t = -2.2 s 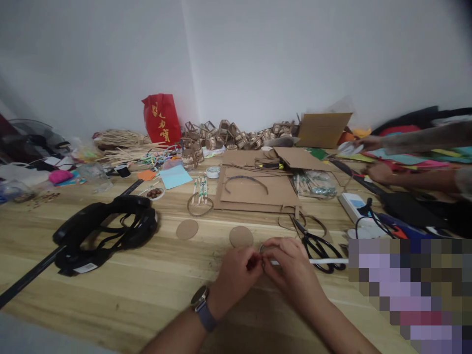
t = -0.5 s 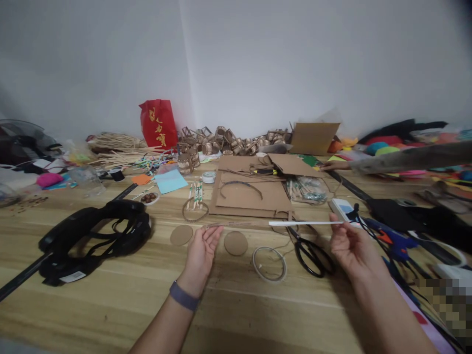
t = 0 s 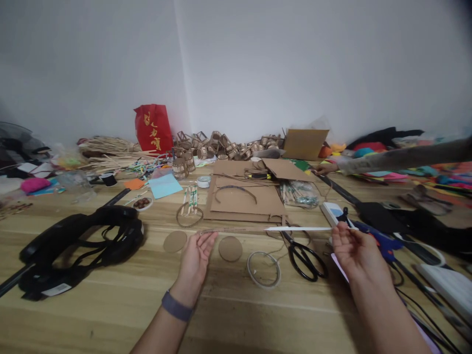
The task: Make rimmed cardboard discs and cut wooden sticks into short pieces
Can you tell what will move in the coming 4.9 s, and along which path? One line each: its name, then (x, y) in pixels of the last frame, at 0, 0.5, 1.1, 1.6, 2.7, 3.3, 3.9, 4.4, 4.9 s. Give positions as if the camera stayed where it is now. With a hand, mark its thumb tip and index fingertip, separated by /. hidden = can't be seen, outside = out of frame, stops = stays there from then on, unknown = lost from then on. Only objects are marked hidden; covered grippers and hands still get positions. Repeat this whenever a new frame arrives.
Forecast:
long notched cardboard strip: (240, 230) (242, 234) (237, 236) (219, 248) (201, 281) (203, 268) (201, 245) stops
white tape backing strip: (301, 229) (281, 237) (274, 242) (259, 259) (255, 254) (260, 253) (259, 249) (276, 231) (276, 231)
left hand: (202, 235)/(201, 234) (204, 233)/(204, 234) (202, 233)/(203, 232) (253, 267)/(248, 252) (242, 263)/(247, 258) (244, 262)/(247, 256) (234, 246)/(233, 245) (230, 241)/(227, 242) (229, 242)/(227, 240)
right hand: (347, 231)/(351, 227) (275, 246)/(278, 228) (266, 252)/(265, 249) (256, 261)/(253, 257) (250, 265)/(252, 272) (256, 268)/(249, 273) (271, 256)/(268, 264) (288, 238)/(291, 220) (265, 284)/(254, 247)

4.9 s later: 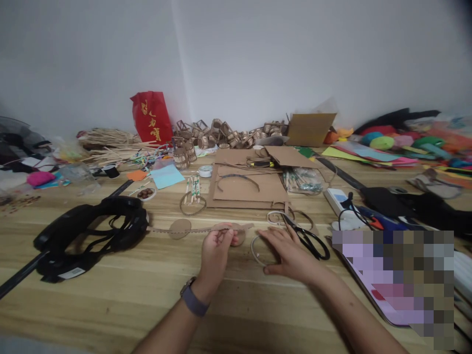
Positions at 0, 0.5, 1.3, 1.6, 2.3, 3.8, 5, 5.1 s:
long notched cardboard strip: (204, 230) (208, 232) (244, 234) (256, 233) (250, 242) (298, 246) (297, 257) (296, 258)
thin roll of double-sided tape: (266, 251) (276, 223) stops
brown cardboard disc: (235, 235) (235, 235) (235, 235) (235, 235) (235, 235) (236, 277) (244, 245) (245, 248)
left hand: (233, 228)/(230, 226) (243, 237)/(242, 233) (244, 237)/(240, 229) (241, 235)/(242, 233) (248, 247)/(251, 245) (239, 288)/(247, 285) (243, 250)/(242, 253) (243, 251)/(242, 253)
right hand: (268, 266)/(257, 232) (274, 232)/(270, 222) (281, 233)/(277, 235) (289, 230)/(285, 233) (256, 248)/(248, 245) (284, 242)/(281, 247) (271, 258)/(265, 259) (271, 258)/(264, 258)

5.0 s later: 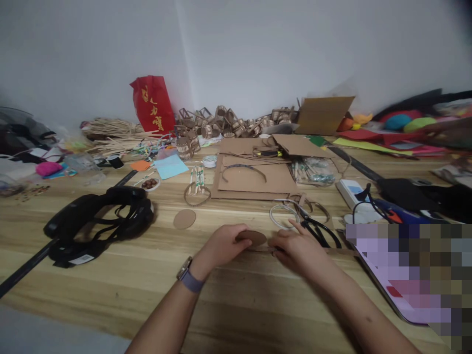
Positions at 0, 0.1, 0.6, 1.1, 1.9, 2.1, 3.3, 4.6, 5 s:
long notched cardboard strip: (306, 251) (305, 251) (306, 251) (305, 250) (306, 250) (305, 250) (307, 251) (284, 229) (286, 241)
brown cardboard disc: (251, 238) (251, 241) (252, 242) (252, 240) (252, 241) (252, 240) (254, 241) (273, 281) (256, 286)
left hand: (249, 243)/(247, 245) (249, 244)/(248, 246) (250, 245)/(250, 246) (250, 244)/(250, 246) (249, 244)/(252, 245) (250, 244)/(251, 244) (252, 245)/(253, 244) (268, 279)/(283, 280) (249, 278)/(255, 286)
right hand: (277, 250)/(271, 251) (277, 251)/(270, 251) (277, 250)/(271, 251) (277, 250)/(272, 252) (276, 250)/(272, 252) (277, 250)/(271, 252) (278, 250)/(272, 252) (282, 218)/(283, 220) (313, 214)/(278, 210)

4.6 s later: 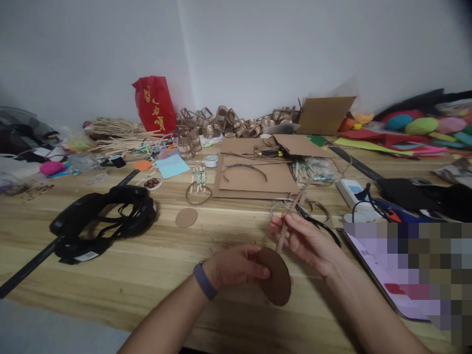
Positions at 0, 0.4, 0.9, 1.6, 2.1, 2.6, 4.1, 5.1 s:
long notched cardboard strip: (285, 226) (286, 238) (272, 235) (266, 251) (315, 220) (292, 269) (303, 249) (304, 250)
brown cardboard disc: (274, 276) (257, 281) (252, 262) (223, 206) (247, 209) (319, 228) (255, 238) (256, 240)
left hand: (269, 274)/(283, 275) (250, 273)/(256, 281) (247, 260)/(258, 261) (224, 205)/(221, 200) (247, 208)/(247, 205) (316, 230)/(315, 228) (248, 237)/(252, 237) (248, 240)/(253, 239)
right hand: (283, 216)/(283, 218) (313, 212)/(278, 208) (276, 250)/(270, 244) (271, 245)/(261, 243) (312, 223)/(304, 217) (304, 273)/(294, 272) (277, 250)/(275, 253) (278, 249)/(276, 253)

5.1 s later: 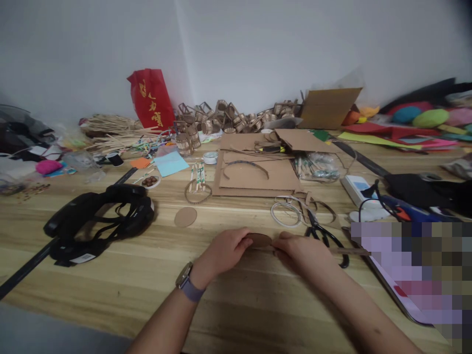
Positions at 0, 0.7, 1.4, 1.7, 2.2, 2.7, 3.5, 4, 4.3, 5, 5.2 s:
long notched cardboard strip: (308, 251) (307, 251) (303, 245) (299, 244) (275, 246) (287, 221) (261, 220) (269, 223) (277, 221) (282, 224) (283, 223)
brown cardboard disc: (258, 241) (257, 240) (260, 240) (262, 241) (247, 229) (248, 232) (252, 239) (246, 233) (253, 225) (243, 225) (245, 227)
left hand: (250, 241)/(255, 240) (250, 240)/(252, 243) (253, 239)/(254, 242) (253, 239)/(255, 243) (240, 227)/(243, 232) (243, 230)/(246, 232) (245, 238)/(245, 243) (251, 231)/(248, 222) (257, 235)/(250, 216) (251, 227)/(251, 222) (254, 229)/(253, 223)
right hand: (281, 250)/(279, 254) (280, 250)/(278, 253) (282, 247)/(281, 251) (281, 242)/(281, 248) (266, 250)/(269, 265) (262, 238)/(267, 248) (268, 237)/(263, 237) (263, 236)/(258, 240) (266, 234)/(262, 235) (274, 230)/(270, 228) (274, 231)/(269, 227)

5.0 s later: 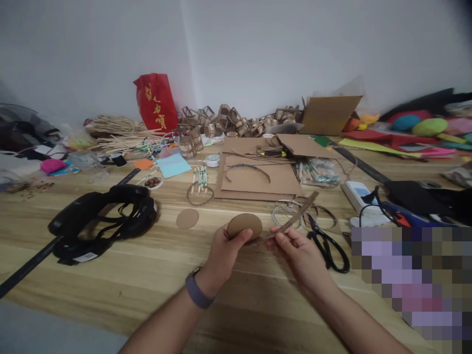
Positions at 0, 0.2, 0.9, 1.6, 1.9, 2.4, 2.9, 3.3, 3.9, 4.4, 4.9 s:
long notched cardboard strip: (284, 227) (284, 226) (282, 228) (270, 230) (282, 237) (290, 234) stops
brown cardboard disc: (245, 227) (247, 229) (252, 237) (251, 240) (258, 243) (265, 237) (265, 241) stops
left hand: (253, 230)/(253, 225) (256, 232)/(255, 226) (259, 240)/(261, 234) (258, 245)/(260, 237) (266, 251)/(262, 237) (248, 231)/(254, 226) (249, 233)/(256, 231) (248, 230)/(250, 229) (249, 236)/(248, 240) (243, 227)/(242, 229) (249, 234)/(249, 237)
right hand: (276, 233)/(271, 231) (276, 234)/(271, 230) (271, 237)/(268, 237) (268, 243)/(265, 241) (266, 242)/(269, 244) (271, 237)/(276, 239) (270, 238)/(276, 239) (269, 238)/(272, 238) (269, 242)/(274, 244) (269, 241)/(272, 243) (270, 242)/(275, 246)

